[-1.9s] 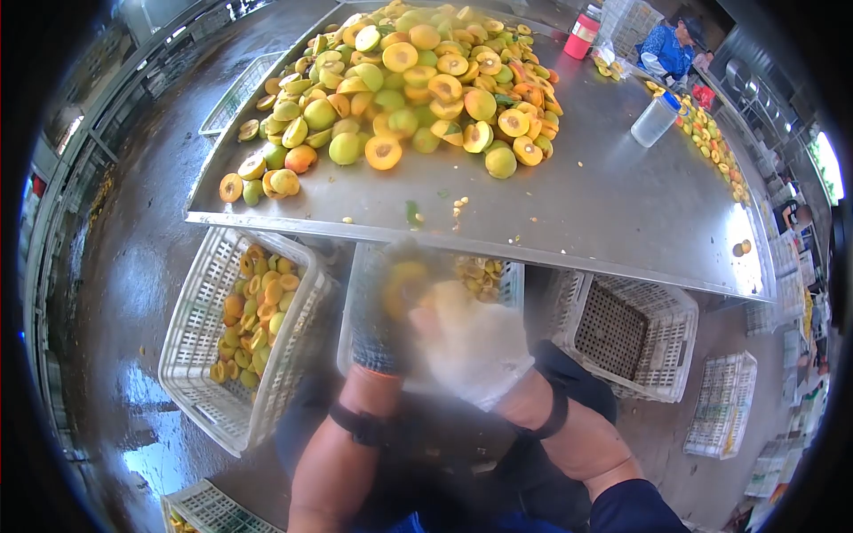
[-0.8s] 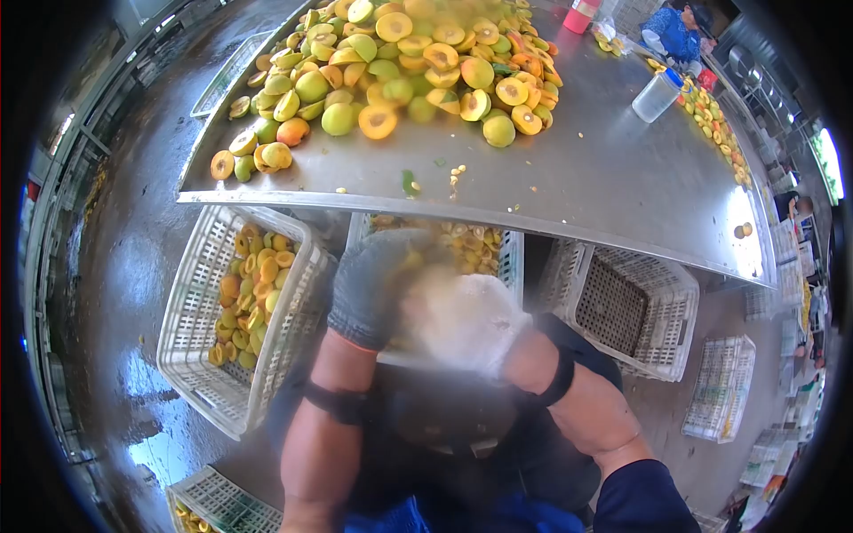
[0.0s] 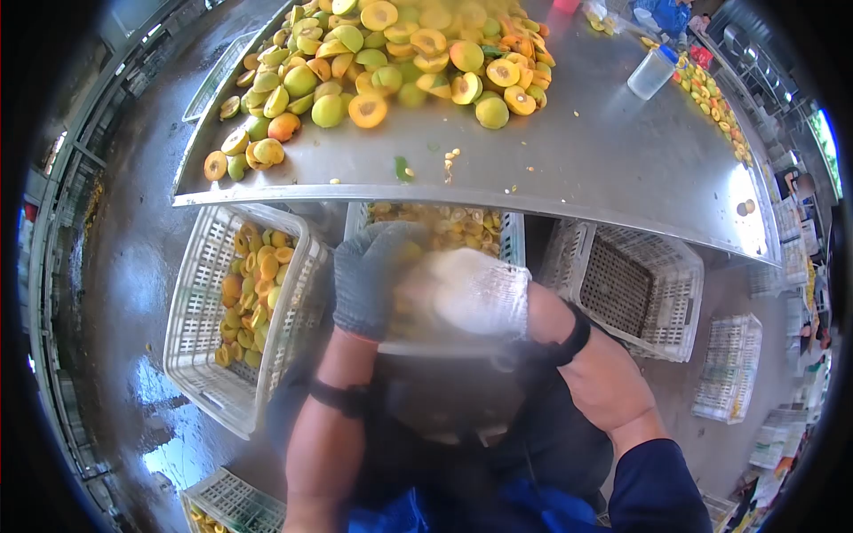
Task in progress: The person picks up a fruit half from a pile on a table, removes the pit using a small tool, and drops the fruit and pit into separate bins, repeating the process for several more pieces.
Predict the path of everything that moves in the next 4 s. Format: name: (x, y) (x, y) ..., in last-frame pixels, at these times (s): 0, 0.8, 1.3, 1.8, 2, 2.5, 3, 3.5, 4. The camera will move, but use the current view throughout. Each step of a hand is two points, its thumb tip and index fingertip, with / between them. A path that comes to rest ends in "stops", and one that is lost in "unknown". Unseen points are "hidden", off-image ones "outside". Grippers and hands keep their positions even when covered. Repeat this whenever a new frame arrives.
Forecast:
small pitting knife: hidden hidden hidden hidden hidden hidden hidden (447, 252) (233, 151)
yellow-green fruit half: (408, 253) (415, 264) (408, 257) (403, 266) (385, 264) (413, 245) (417, 249) hidden hidden
orange fruit half: (269, 152) (269, 152) (269, 152) (269, 152) (269, 152) (269, 152) (269, 152) (269, 152) (252, 152)
left hand: (426, 250)/(416, 231) (421, 251)/(421, 244) (422, 258)/(413, 233) (378, 232)/(397, 231) (348, 232)/(377, 227) (411, 232)/(410, 210) (421, 233)/(419, 214) (301, 245)/(289, 217) (236, 251)/(221, 226)
right hand: (404, 291)/(415, 289) (406, 299)/(421, 318) (415, 294)/(427, 295) (415, 311)/(425, 299) (429, 285)/(424, 304) (432, 281)/(436, 238) (443, 275)/(459, 253) (434, 263)/(441, 244) (237, 165)/(240, 144)

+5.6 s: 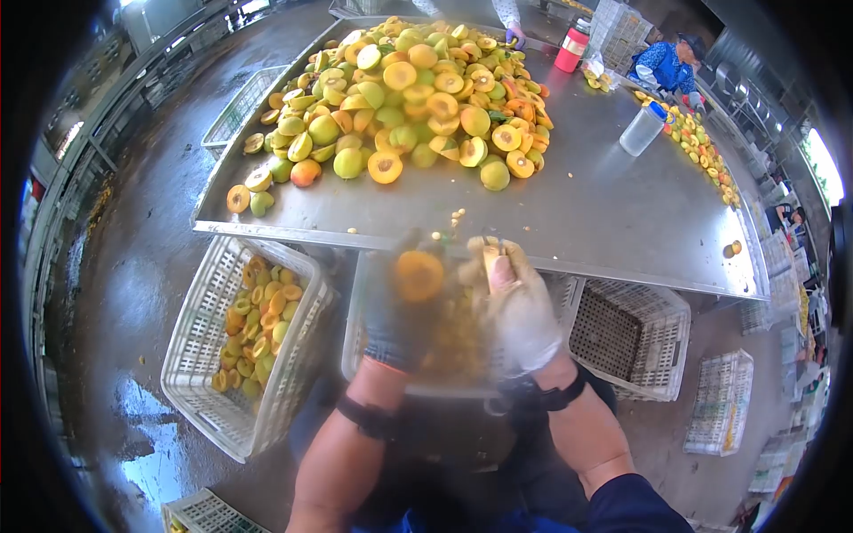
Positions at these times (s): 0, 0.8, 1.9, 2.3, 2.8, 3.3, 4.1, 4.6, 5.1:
small pitting knife: (494, 264) (457, 274) hidden hidden hidden hidden (457, 312) (439, 333) (423, 332)
orange fruit half: (418, 276) (424, 264) (417, 271) (415, 282) (429, 283) (428, 287) (388, 294) hidden hidden
left hand: (389, 255)/(416, 232) (420, 258)/(426, 235) (390, 254)/(414, 250) (443, 286)/(431, 271) (446, 279)/(432, 256) (434, 271)/(435, 265) (371, 272)/(384, 255) (263, 274)/(244, 255) (297, 291)/(292, 274)
right hand: (478, 267)/(472, 247) (443, 295)/(453, 275) (419, 303)/(437, 289) (423, 321)/(442, 304) (442, 312)/(445, 307) (438, 315)/(445, 318) (464, 334)/(429, 310) (440, 349)/(451, 339) (415, 352)/(426, 345)

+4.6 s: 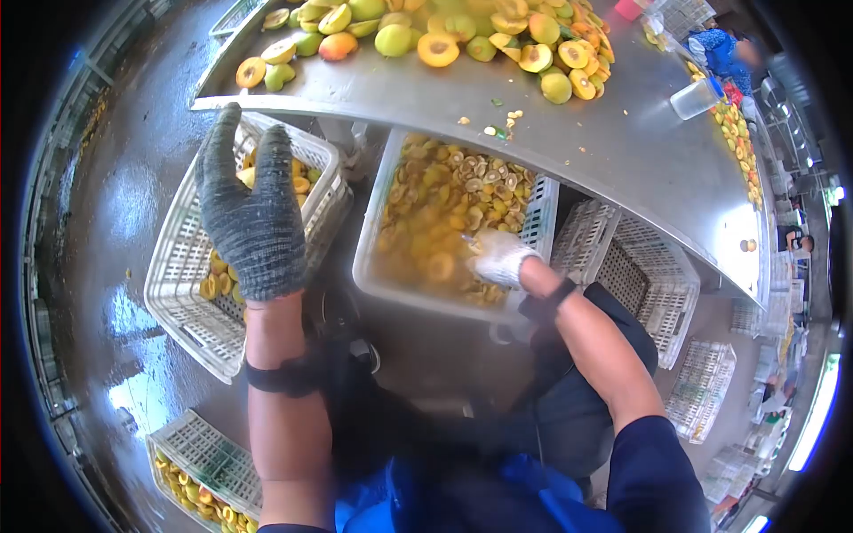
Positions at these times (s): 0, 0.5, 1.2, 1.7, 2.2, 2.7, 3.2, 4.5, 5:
small pitting knife: (471, 244) (450, 240) (553, 215) (546, 171) (517, 192) (571, 165) (566, 170) (509, 190) hidden
orange fruit half: (440, 266) (443, 262) (469, 179) (496, 170) (500, 166) (524, 156) (491, 166) (483, 156) (498, 183)
left hand: (281, 138)/(256, 115) (326, 165)/(319, 145) (482, 186)/(467, 133) (492, 150)/(486, 127) (528, 155)/(492, 116) (538, 169)/(516, 128) (475, 144)/(488, 129) (438, 129)/(464, 128) (496, 178)/(491, 161)
right hand: (470, 262)/(481, 252) (439, 262)/(450, 256) (556, 204)/(534, 198) (552, 187)/(552, 164) (527, 211)/(534, 192) (533, 176)/(545, 154) (557, 180)/(547, 166) (488, 203)/(502, 198) (485, 229)/(501, 224)

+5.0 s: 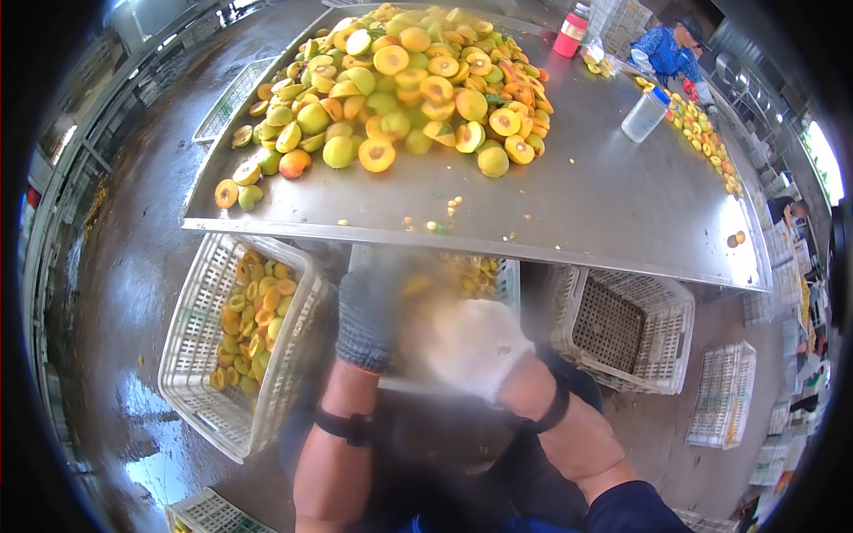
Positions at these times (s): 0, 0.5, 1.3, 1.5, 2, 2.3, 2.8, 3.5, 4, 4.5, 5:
small pitting knife: hidden hidden hidden hidden (453, 347) (432, 310) (481, 301) (363, 143) (365, 217) (449, 270) (441, 273)
orange fruit half: (416, 286) (411, 282) (428, 300) (433, 298) (439, 313) (397, 290) (388, 299) hidden hidden hidden hidden
yellow-orange fruit half: (376, 153) (376, 153) (376, 153) (376, 153) (376, 153) (376, 153) (376, 153) (369, 158) (357, 225) (374, 271) (406, 264)
left hand: (419, 280)/(411, 266) (415, 283)/(411, 264) (428, 276)/(432, 272) (452, 289)/(440, 275) (456, 299)/(447, 290) (384, 266)/(402, 255) (380, 277)/(390, 255) (300, 263)/(292, 242) (335, 255)/(319, 219) (332, 246)/(375, 220) (401, 248)/(406, 223)
right hand: (410, 327)/(429, 318) (419, 330)/(429, 319) (428, 339)/(438, 340) (442, 321)/(442, 350) (445, 330)/(440, 361) (437, 332)/(421, 309) (481, 293)/(465, 299) (376, 167)/(360, 140) (330, 264)/(355, 201) (447, 289)/(440, 257) (425, 294)/(439, 282)

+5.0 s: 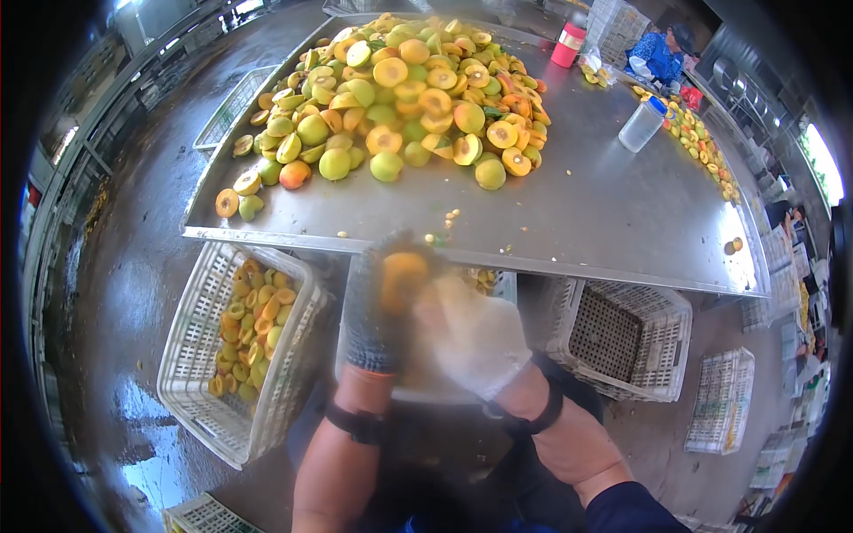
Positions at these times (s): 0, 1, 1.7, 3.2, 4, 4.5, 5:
small pitting knife: (437, 286) hidden hidden (455, 205) (475, 162) (481, 213) (442, 276)
yellow-orange fruit half: (404, 277) (422, 271) (428, 300) hidden hidden hidden hidden
green-skinned orange fruit half: (490, 173) (490, 173) (490, 173) (490, 173) (487, 172) (456, 231) (388, 293)
left hand: (399, 263)/(404, 237) (432, 276)/(420, 245) (425, 282)/(427, 277) (230, 256)/(217, 246) (238, 261)/(222, 248) (352, 252)/(365, 228) (349, 274)/(389, 253)
right hand: (422, 307)/(436, 295) (430, 299)/(426, 317) (429, 329)/(429, 354) (451, 224)/(460, 212) (478, 181)/(488, 159) (465, 226)/(452, 202) (433, 287)/(431, 271)

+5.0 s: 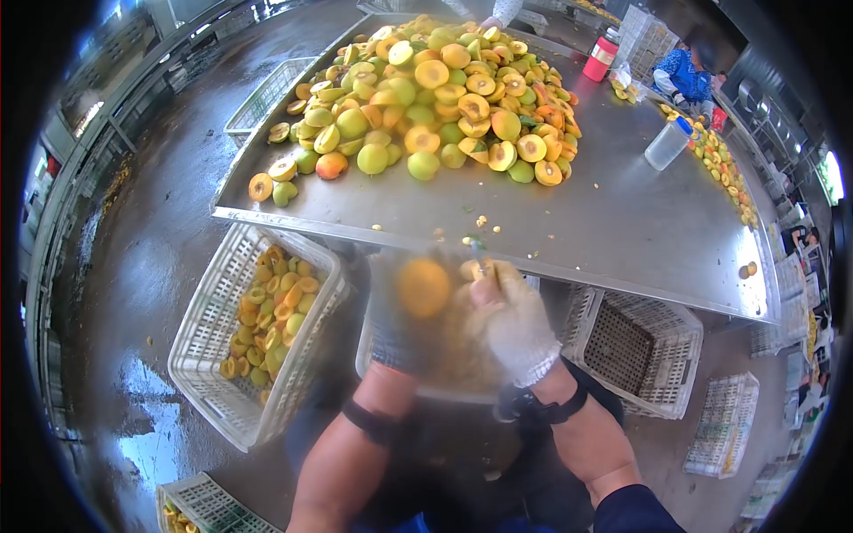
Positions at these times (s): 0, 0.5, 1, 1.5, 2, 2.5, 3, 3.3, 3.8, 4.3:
small pitting knife: (481, 273) (471, 286) (460, 293) (464, 305) (467, 318) (470, 331) (475, 333) (476, 334) (427, 155) (428, 184)
green-skinned orange fruit half: (422, 286) (431, 272) (436, 271) (443, 297) (448, 296) (448, 299) (421, 284) (397, 279) hidden hidden
green-skinned yellow fruit half: (422, 165) (422, 165) (422, 165) (422, 165) (422, 165) (422, 165) (422, 165) (422, 165) (422, 164) (412, 192)
left hand: (390, 265)/(429, 248) (419, 256)/(435, 238) (403, 249)/(439, 245) (453, 278)/(456, 264) (470, 294)/(458, 277) (447, 276)/(454, 271) (418, 269)/(427, 246) (403, 266)/(393, 235) (266, 243)/(258, 226) (333, 256)/(333, 233)
right hand: (473, 283)/(470, 268) (454, 307)/(468, 288) (441, 306)/(457, 302) (450, 327)/(460, 322) (456, 330)/(468, 329) (466, 306)/(455, 334) (464, 352)/(459, 351) (466, 351)/(478, 347) (420, 186)/(438, 155) (407, 177)/(400, 180)

